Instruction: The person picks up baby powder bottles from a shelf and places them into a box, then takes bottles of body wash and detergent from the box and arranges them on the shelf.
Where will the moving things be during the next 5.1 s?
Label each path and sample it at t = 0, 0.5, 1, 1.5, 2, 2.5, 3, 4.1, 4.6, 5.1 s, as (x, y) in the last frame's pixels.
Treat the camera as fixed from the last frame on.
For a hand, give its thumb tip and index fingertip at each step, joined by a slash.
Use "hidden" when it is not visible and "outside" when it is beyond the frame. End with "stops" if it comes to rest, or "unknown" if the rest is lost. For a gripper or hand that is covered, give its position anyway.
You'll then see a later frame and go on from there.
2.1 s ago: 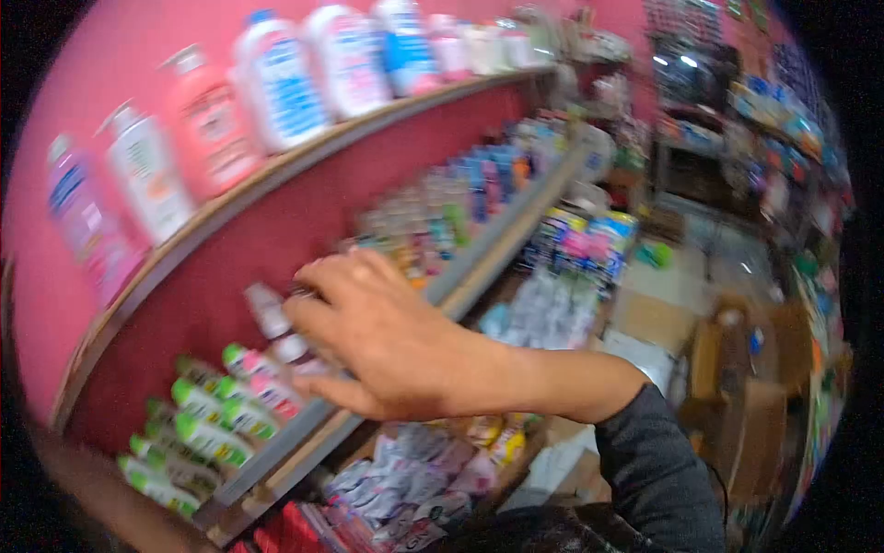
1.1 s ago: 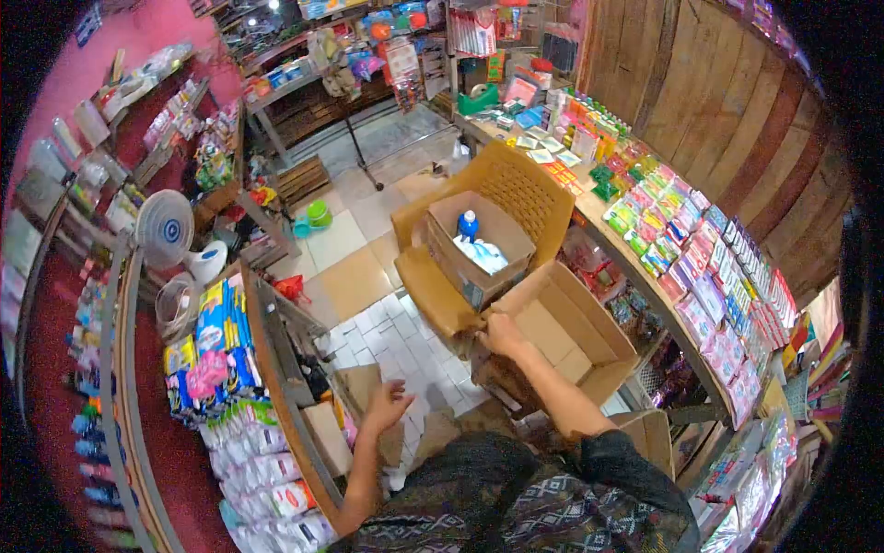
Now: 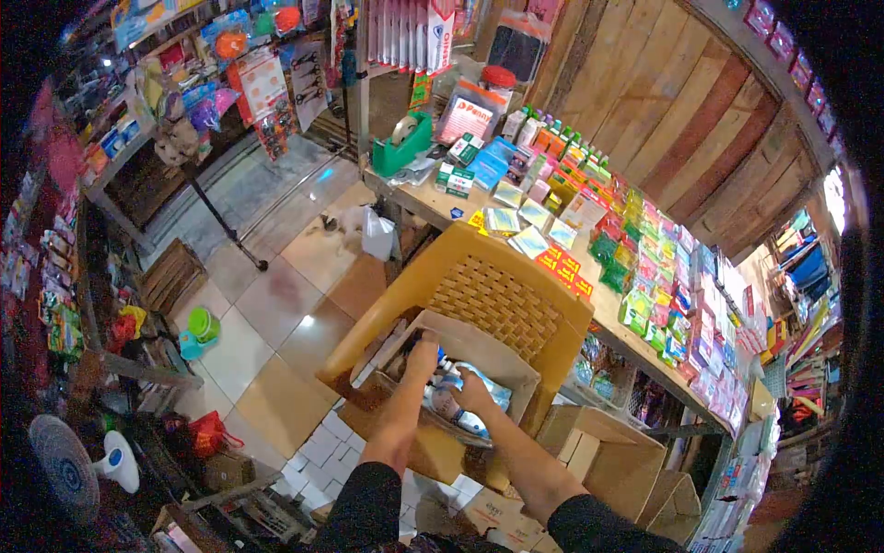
blue SoSoft detergent bottle: (437, 357) (480, 396) outside hidden hidden hidden hidden hidden hidden hidden
left hand: (433, 351)/(435, 344) (483, 419)/(477, 389) outside unknown
right hand: (450, 390)/(458, 361) (467, 425)/(484, 374) outside unknown

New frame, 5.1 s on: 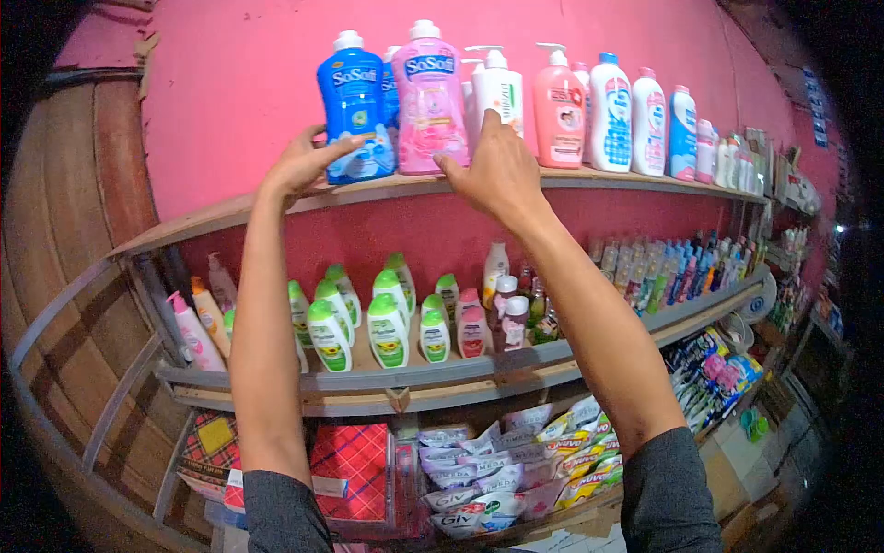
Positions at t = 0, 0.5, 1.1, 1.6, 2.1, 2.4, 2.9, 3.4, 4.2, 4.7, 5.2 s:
white Yumeda pump bottle: hidden hidden hidden hidden hidden hidden hidden (789, 477) (784, 473) (758, 472) (695, 483)
left hand: (362, 141)/(330, 132) (387, 145)/(380, 119) (711, 512)/(709, 507) (746, 529)/(744, 525) unknown
right hand: (448, 158)/(490, 129) (685, 330)/(709, 295) unknown

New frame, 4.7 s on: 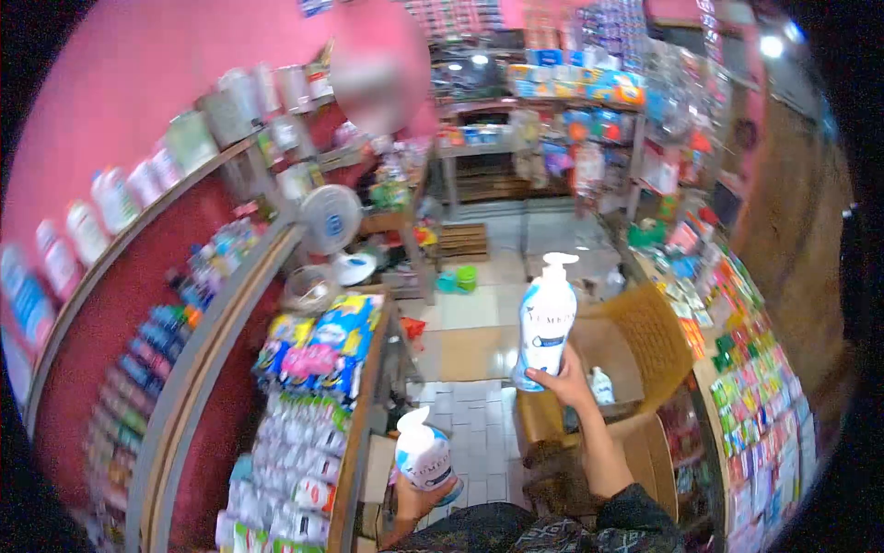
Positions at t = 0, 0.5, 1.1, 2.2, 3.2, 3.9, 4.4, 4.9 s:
white Yumeda pump bottle: (425, 460) outside hidden hidden hidden hidden hidden hidden
white Yumeda pump bottle: (546, 325) (307, 483) hidden hidden hidden hidden hidden hidden
left hand: (454, 481)/(433, 456) outside unknown
right hand: (530, 373)/(543, 339) (332, 548)/(317, 499) unknown

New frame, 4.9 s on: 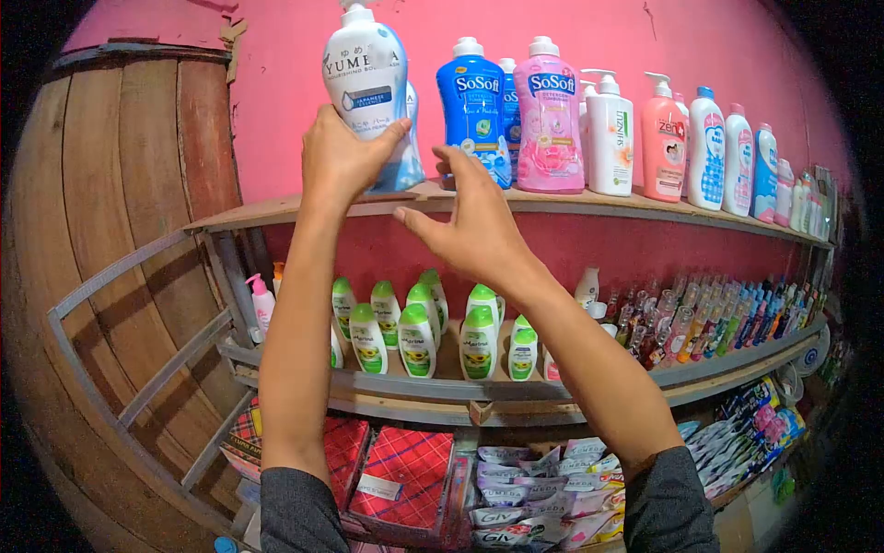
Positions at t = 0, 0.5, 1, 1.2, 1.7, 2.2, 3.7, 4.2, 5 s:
white Yumeda pump bottle: (367, 90) (378, 116) (381, 119) (383, 120) (386, 120) (419, 122) stops
left hand: (406, 126)/(357, 123) (407, 141)/(377, 147) (407, 172)/(369, 170) (409, 171)/(375, 174) (407, 172)/(378, 173) (392, 161)/(337, 143) (697, 552)/(685, 548) outside unknown
right hand: (410, 213)/(445, 152) (450, 285)/(458, 234) (531, 400)/(536, 350) (545, 431)/(550, 384) (571, 450)/(576, 410) (641, 470)/(648, 434) unknown

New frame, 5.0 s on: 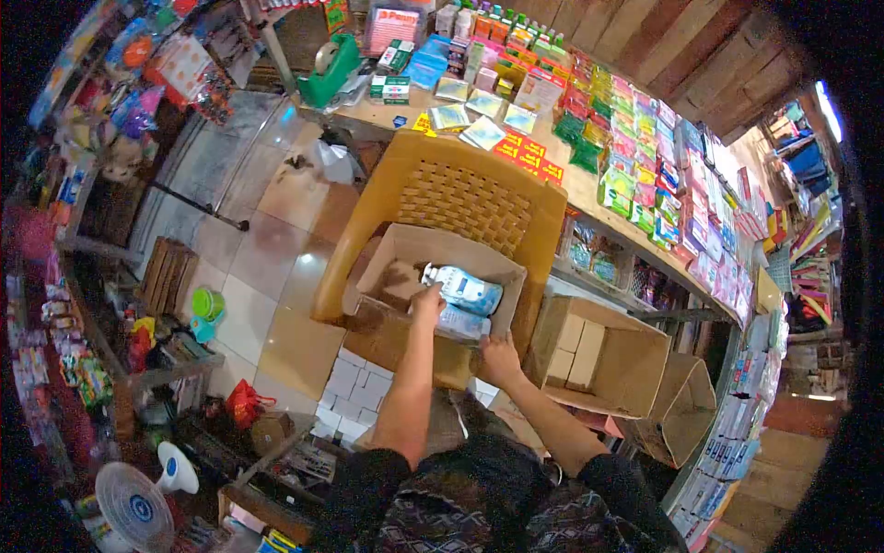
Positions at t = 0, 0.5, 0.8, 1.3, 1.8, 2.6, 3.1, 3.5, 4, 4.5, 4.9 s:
white Yumeda pump bottle: (466, 289) (469, 295) (466, 290) (471, 264) (553, 285) (589, 337) (657, 459) outside outside outside outside
white Yumeda pump bottle: (461, 322) (461, 322) (461, 322) (461, 322) (456, 321) (459, 284) (544, 364) (668, 511) outside outside hidden
left hand: (440, 284)/(440, 285) (462, 271)/(449, 288) (460, 264)/(438, 293) (491, 264)/(459, 252) (448, 289)/(453, 297) (456, 260)/(455, 267) (537, 329)/(545, 324) (674, 496)/(666, 484) outside/(670, 550) outside unknown
right hand: (478, 357)/(486, 341) (474, 346)/(482, 336) (471, 339)/(481, 332) (476, 295)/(495, 265) (527, 299)/(559, 281) (565, 359)/(599, 333) (629, 479)/(663, 460) outside outside outside unknown

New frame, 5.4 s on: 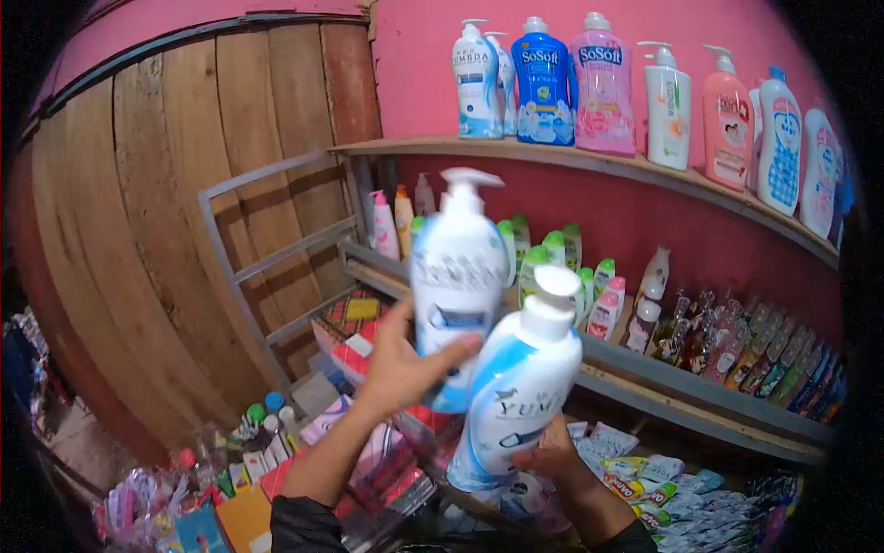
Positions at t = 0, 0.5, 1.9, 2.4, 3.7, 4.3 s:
white Yumeda pump bottle: (518, 391) (558, 362) (512, 327) (514, 313) (394, 81) (413, 87)
white Yumeda pump bottle: (457, 293) (383, 81) (427, 92) stops
left hand: (470, 339)/(441, 293) (397, 84)/(387, 80) (441, 123)/(429, 118) (442, 112)/(426, 114) (418, 119)/(382, 98) (434, 117)/(404, 105)
right hand: (515, 461)/(503, 387) (535, 413)/(553, 369) (482, 366)/(512, 334) (483, 356)/(513, 321) (379, 209)/(416, 166) (424, 297)/(441, 249)

